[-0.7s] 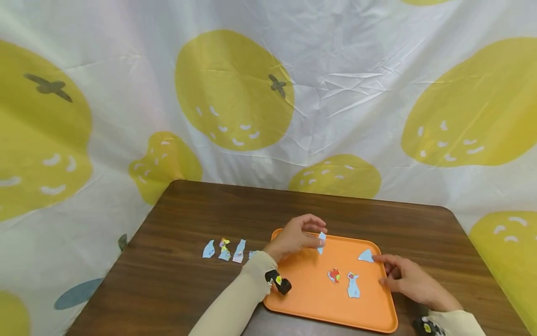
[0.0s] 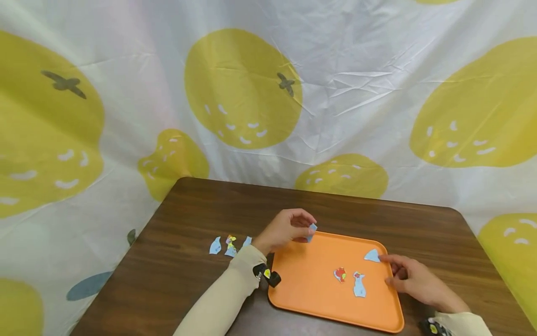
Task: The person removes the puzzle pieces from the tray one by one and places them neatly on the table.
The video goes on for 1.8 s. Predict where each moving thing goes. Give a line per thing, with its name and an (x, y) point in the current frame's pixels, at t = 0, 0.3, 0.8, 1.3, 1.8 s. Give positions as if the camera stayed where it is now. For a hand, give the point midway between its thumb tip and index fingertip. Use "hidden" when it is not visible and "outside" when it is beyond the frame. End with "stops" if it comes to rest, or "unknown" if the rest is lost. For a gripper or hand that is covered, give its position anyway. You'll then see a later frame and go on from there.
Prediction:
narrow light blue puzzle piece: (311, 232) (297, 228) (272, 223) (243, 224) (220, 233)
left hand: (316, 225) (301, 221) (275, 215) (249, 215) (227, 225)

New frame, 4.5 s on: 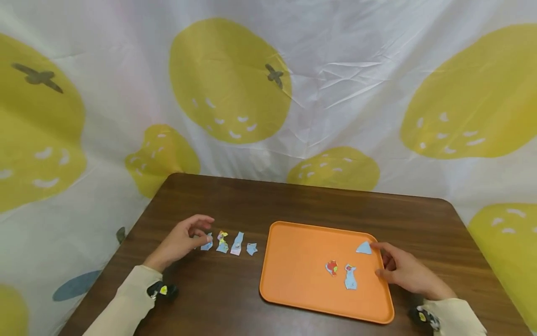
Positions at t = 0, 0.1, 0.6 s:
left hand: (219, 227) (225, 228) (255, 237)

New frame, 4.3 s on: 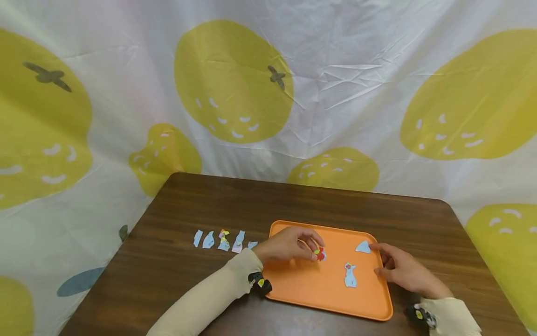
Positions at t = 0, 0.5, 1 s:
red and yellow puzzle piece: (320, 254) (304, 248) (278, 238)
left hand: (320, 248) (306, 243) (282, 233)

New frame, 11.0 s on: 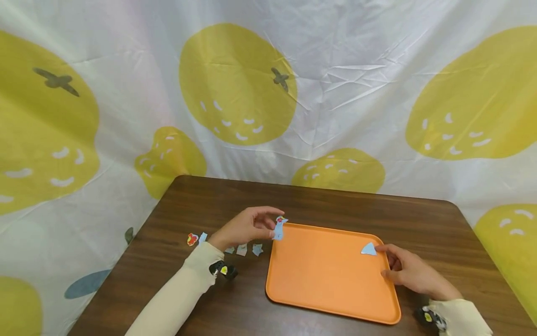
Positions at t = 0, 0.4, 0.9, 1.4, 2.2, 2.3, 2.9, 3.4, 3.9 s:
long blue puzzle piece with red spot: (279, 229) (244, 222) (206, 221) (180, 226) (181, 236) stops
left hand: (281, 222) (248, 215) (212, 213) (188, 218) (190, 228) (190, 228) (190, 216) (214, 215) (256, 218)

